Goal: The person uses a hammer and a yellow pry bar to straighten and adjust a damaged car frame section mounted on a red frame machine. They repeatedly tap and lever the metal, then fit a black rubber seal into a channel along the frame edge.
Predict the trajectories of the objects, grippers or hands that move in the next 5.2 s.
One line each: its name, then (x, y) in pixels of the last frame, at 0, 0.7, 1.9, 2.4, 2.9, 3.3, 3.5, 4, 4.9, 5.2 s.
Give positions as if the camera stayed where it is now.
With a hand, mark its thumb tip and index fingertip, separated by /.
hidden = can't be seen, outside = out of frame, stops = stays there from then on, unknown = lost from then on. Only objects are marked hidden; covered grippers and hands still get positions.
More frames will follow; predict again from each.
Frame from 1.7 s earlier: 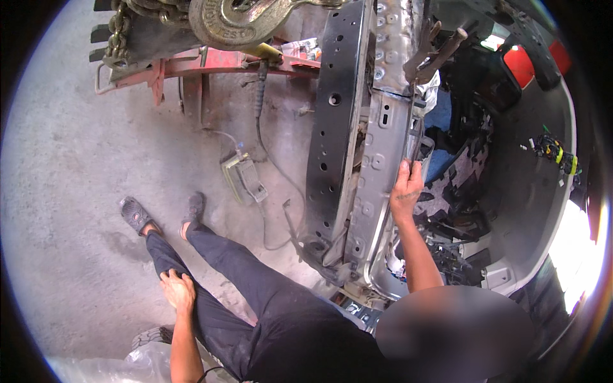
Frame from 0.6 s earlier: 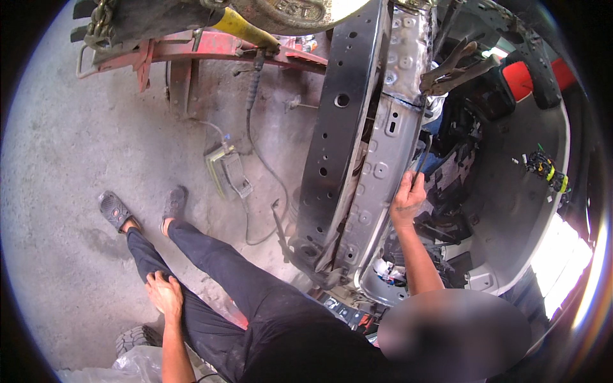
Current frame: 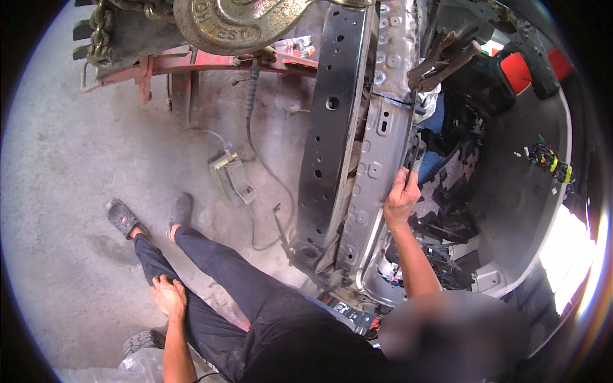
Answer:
thin metal screwdriver-like pry tool: (415, 159) (414, 157) (370, 149) (370, 144) (371, 164) (375, 163) (379, 164) (376, 162) (386, 160) (389, 175)
left hand: (174, 283)/(165, 279) (172, 281)/(164, 278) (155, 275)/(146, 268) (113, 271)/(106, 262) (203, 195)/(195, 190) (268, 168)/(255, 163) (283, 181)/(270, 173) (313, 167)/(297, 159) (217, 190)/(205, 181) (205, 179)/(192, 168)
right hand: (402, 171)/(401, 174) (402, 171)/(399, 175) (371, 168)/(376, 168) (373, 167)/(375, 163) (375, 175)/(378, 169) (379, 174)/(382, 167) (383, 173)/(385, 167) (380, 174)/(383, 168) (385, 178)/(383, 173) (387, 195)/(385, 187)

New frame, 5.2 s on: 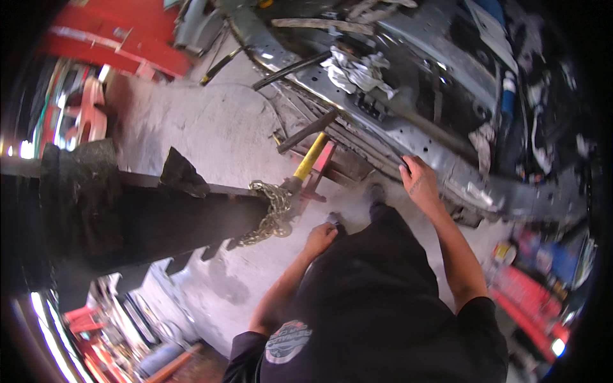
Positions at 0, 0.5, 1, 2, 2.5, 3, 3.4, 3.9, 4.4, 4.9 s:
hammer with yellow handle: (278, 141) (278, 141) (278, 141) (278, 141) (278, 141) (278, 141) (278, 141) (278, 141) (285, 140) (290, 138)
thin metal screwdriver-like pry tool: (394, 154) (334, 247) (292, 255) (230, 264) (214, 208) (207, 171) (200, 164) (253, 140) hidden hidden
left hand: (335, 232)/(334, 229) (292, 263)/(290, 260) (285, 286)/(286, 283) (228, 280)/(229, 278) (196, 224)/(199, 225) (185, 174)/(188, 175) (178, 142)/(185, 139) (163, 75)/(165, 68) (248, 49)/(244, 36) (256, 49)/(253, 37)
right hand: (403, 167)/(404, 158) (344, 260)/(344, 253) (357, 286)/(357, 279) (241, 272)/(239, 267) (220, 219)/(220, 214) (204, 185)/(206, 182) (192, 175)/(195, 172) (245, 144)/(251, 143) (281, 135)/(286, 135) (286, 144)/(294, 139)

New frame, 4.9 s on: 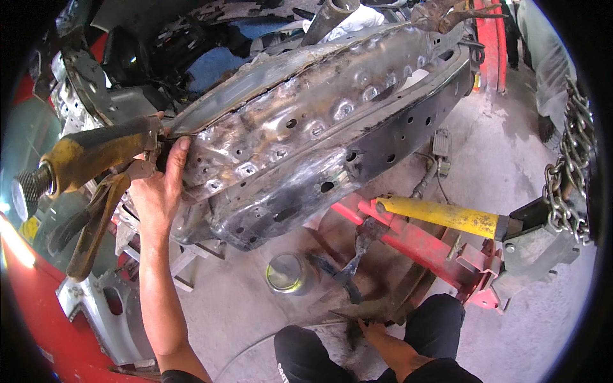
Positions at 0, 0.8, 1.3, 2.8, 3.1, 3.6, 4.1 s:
hammer with yellow handle: (356, 322) (335, 305) (359, 246) (355, 146) (342, 140) (382, 114) (374, 109)
left hand: (185, 142)/(162, 121) (184, 143)/(160, 132) stops
right hand: (364, 329)/(361, 316) (342, 319)/(343, 313) (362, 275)/(367, 245) (363, 196)/(367, 155) (360, 190)/(363, 146) (376, 181)/(383, 134) (377, 179)/(386, 130)

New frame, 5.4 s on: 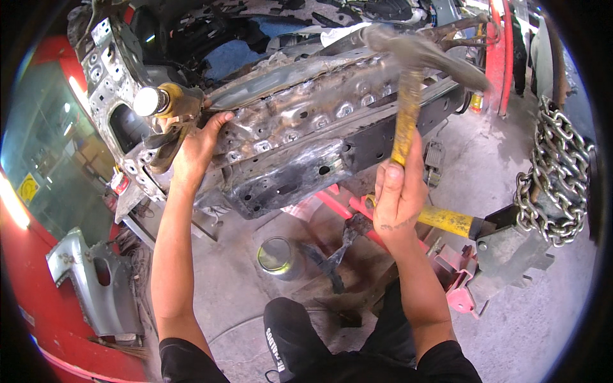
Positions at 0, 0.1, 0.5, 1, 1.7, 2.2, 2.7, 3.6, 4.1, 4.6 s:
hammer with yellow handle: (408, 107) (385, 108) (416, 108) (407, 110) (355, 118) (353, 167) (413, 105) (446, 69) (418, 99) (429, 128)
right hand: (387, 162)/(402, 126) (370, 157)/(383, 124) (387, 162)/(401, 130) (381, 160)/(393, 124) (363, 163)/(369, 134) (361, 204)/(365, 177) (411, 151)/(415, 125) (447, 108)/(451, 86) (412, 130)/(417, 113) (417, 159)/(427, 142)

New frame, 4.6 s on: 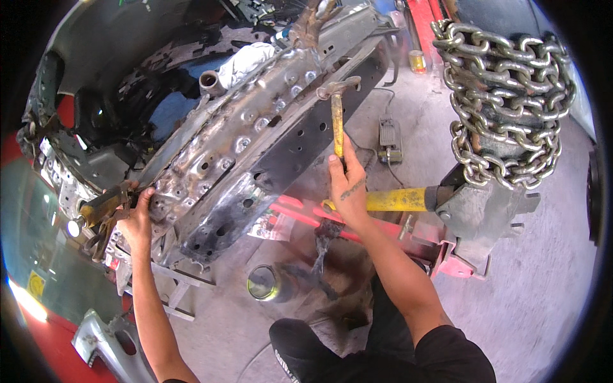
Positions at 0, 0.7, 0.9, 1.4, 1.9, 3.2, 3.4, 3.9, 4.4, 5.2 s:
hammer with yellow handle: (337, 121) (329, 94) (332, 98) (329, 101) (332, 201) (321, 298) stops
left hand: (148, 189)/(135, 184) (143, 190)/(131, 184) stops
right hand: (334, 157)/(343, 134) (324, 117)/(331, 99) (328, 121)/(332, 105) (325, 124)/(329, 107) (329, 222)/(334, 201) (322, 310)/(326, 305) (321, 308)/(324, 303) (322, 308)/(320, 296) stops

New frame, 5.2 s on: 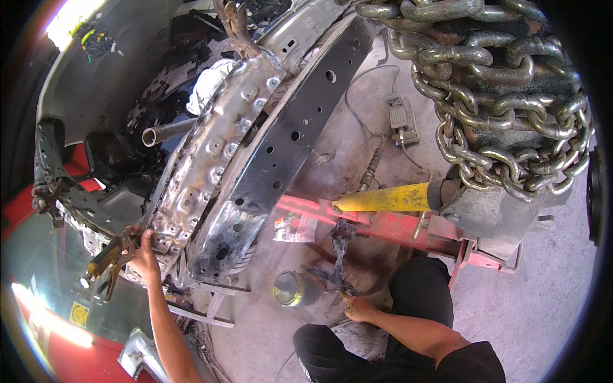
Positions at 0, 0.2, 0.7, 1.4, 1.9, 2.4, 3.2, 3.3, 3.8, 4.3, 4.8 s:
hammer with yellow handle: (344, 296) (344, 297) (343, 297) (345, 298) (348, 303) (359, 307) (284, 272) (266, 252) (248, 226) (250, 221) (227, 252)
left hand: (147, 230)/(134, 227) (147, 230)/(134, 227) (147, 229)/(134, 226) (148, 229)/(135, 227) (149, 230)/(137, 227) (153, 227)/(140, 225) (163, 234)/(151, 226) (162, 232)/(147, 223) (162, 229)/(138, 218) (159, 229)/(136, 221) (151, 235)/(136, 225)
right hand: (346, 310)/(343, 298) (346, 311)/(343, 299) (345, 314)/(344, 295) (347, 318)/(349, 306) (352, 319)/(352, 309) (365, 315)/(362, 306) (294, 295)/(285, 273) (278, 277)/(273, 259) (256, 241)/(262, 234) (255, 243)/(264, 237) (235, 260)/(227, 244)

